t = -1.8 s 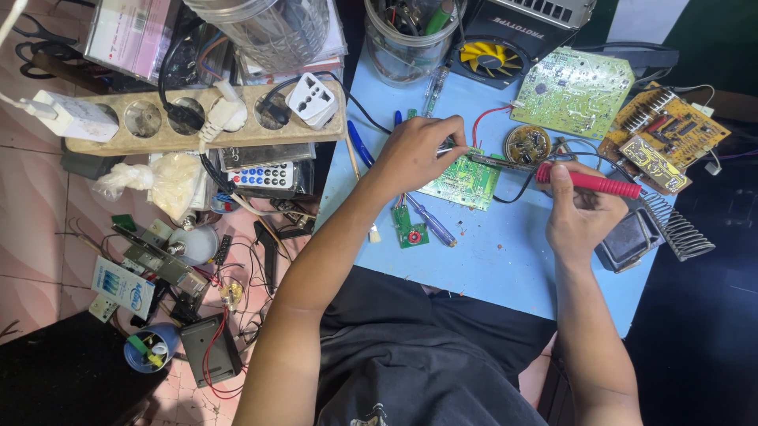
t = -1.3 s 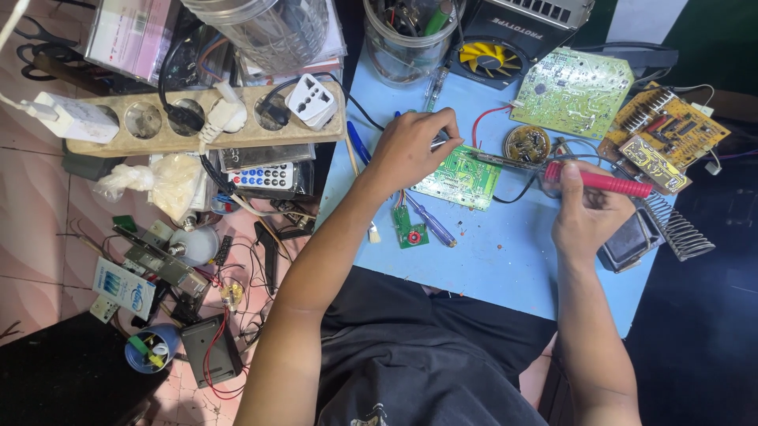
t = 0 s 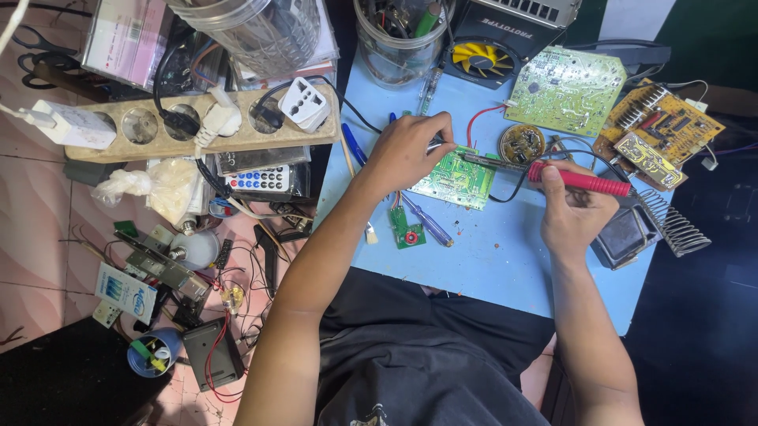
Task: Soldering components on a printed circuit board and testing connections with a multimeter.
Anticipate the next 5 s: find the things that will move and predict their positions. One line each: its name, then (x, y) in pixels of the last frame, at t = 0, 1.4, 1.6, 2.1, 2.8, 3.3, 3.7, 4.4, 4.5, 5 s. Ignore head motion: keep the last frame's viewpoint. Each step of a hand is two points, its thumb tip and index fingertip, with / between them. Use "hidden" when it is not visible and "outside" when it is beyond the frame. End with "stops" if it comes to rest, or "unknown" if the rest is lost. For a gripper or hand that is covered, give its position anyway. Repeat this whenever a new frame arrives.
red-handled soldering iron: (546, 173) (543, 174) (545, 173) (546, 173) (545, 173) (540, 177) (535, 184) (539, 178) stops
right hand: (547, 168)/(547, 163) (544, 171)/(547, 166) (545, 167)/(546, 162) (547, 165)/(548, 160) (546, 166)/(547, 161) (542, 176)/(547, 171) (529, 182)/(538, 176) (540, 178)/(547, 171) stops

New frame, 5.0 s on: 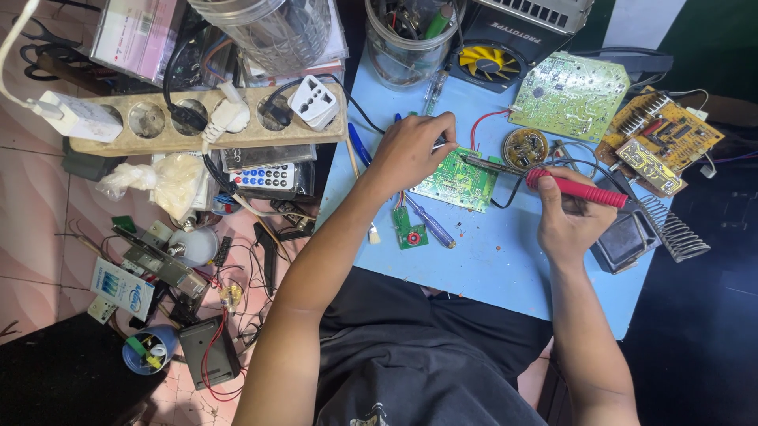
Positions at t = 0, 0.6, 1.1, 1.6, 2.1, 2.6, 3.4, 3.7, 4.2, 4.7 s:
left hand: (449, 146)/(447, 144) (448, 146)/(448, 145) (448, 145)/(448, 145) (447, 146)/(447, 145) (449, 145)/(447, 145) (450, 145)/(449, 145) (458, 148)/(456, 148) (463, 150)/(460, 151) (455, 148)/(454, 145) (456, 150)/(455, 147)

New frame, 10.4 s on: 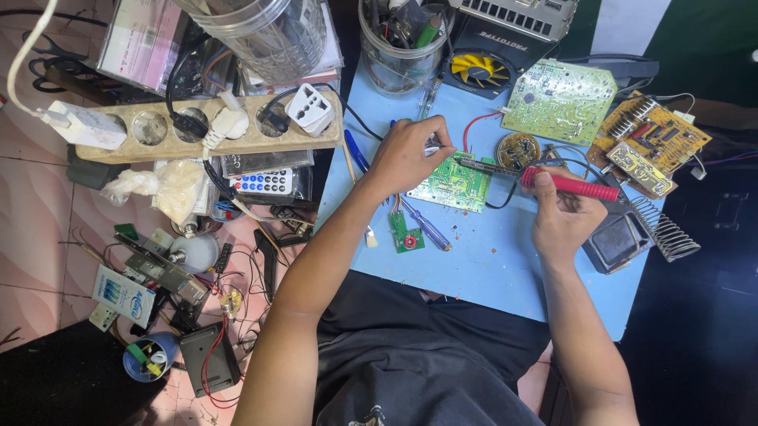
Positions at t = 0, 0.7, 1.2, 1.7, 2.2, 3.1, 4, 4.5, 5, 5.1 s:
right hand: (539, 171)/(540, 167) (538, 172)/(539, 167) (538, 172)/(539, 168) (537, 177)/(539, 171) (529, 183)/(538, 175) (526, 189)/(537, 178) (541, 177)/(550, 165) (538, 179)/(551, 165) (531, 181)/(547, 163) (530, 181)/(545, 163)

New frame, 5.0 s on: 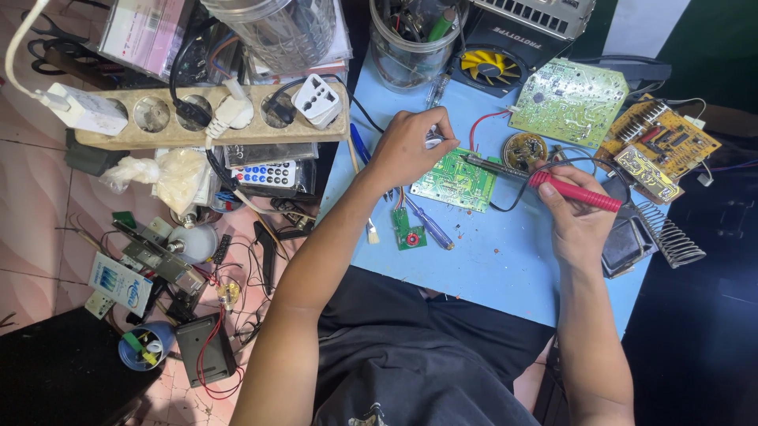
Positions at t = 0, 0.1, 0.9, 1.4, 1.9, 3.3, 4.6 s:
red-handled soldering iron: (545, 181) (545, 181) (544, 184) (545, 182) (562, 180) (578, 188) (590, 185)
small spool of solder wire: (432, 138) (432, 138) (433, 138) (433, 138) (426, 127) (417, 119) (423, 123)
left hand: (452, 141)/(451, 139) (452, 141)/(450, 138) (451, 142)/(451, 140) (451, 143)/(451, 141) (455, 128)/(444, 131) (448, 116)/(440, 117) (454, 121)/(446, 122)
right hand: (537, 183)/(554, 165) (537, 183)/(553, 166) (537, 186)/(554, 170) (541, 185)/(556, 170) (572, 184)/(591, 180) (592, 184)/(607, 191) (591, 180)/(610, 190)

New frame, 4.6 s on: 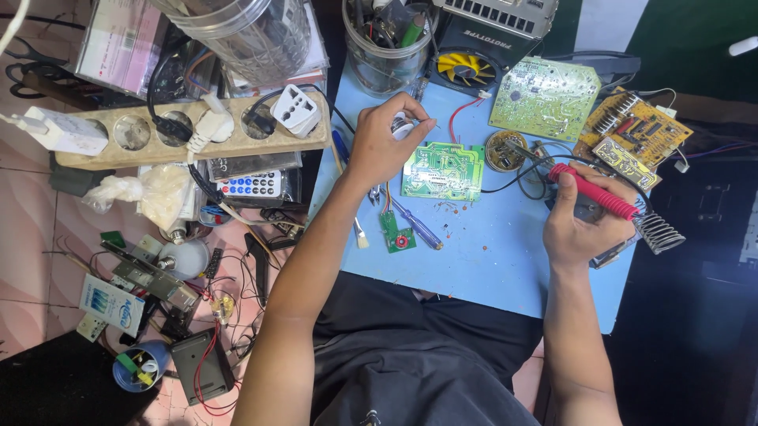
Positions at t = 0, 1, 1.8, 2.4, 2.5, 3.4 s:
red-handled soldering iron: (567, 176) (564, 178) (574, 181) (566, 171) (563, 170) (554, 169)
right hand: (568, 171)/(587, 180) (563, 175)/(582, 181) (581, 179)/(595, 186) (597, 172)/(599, 173) (595, 172)/(598, 170) (591, 171)/(589, 168)

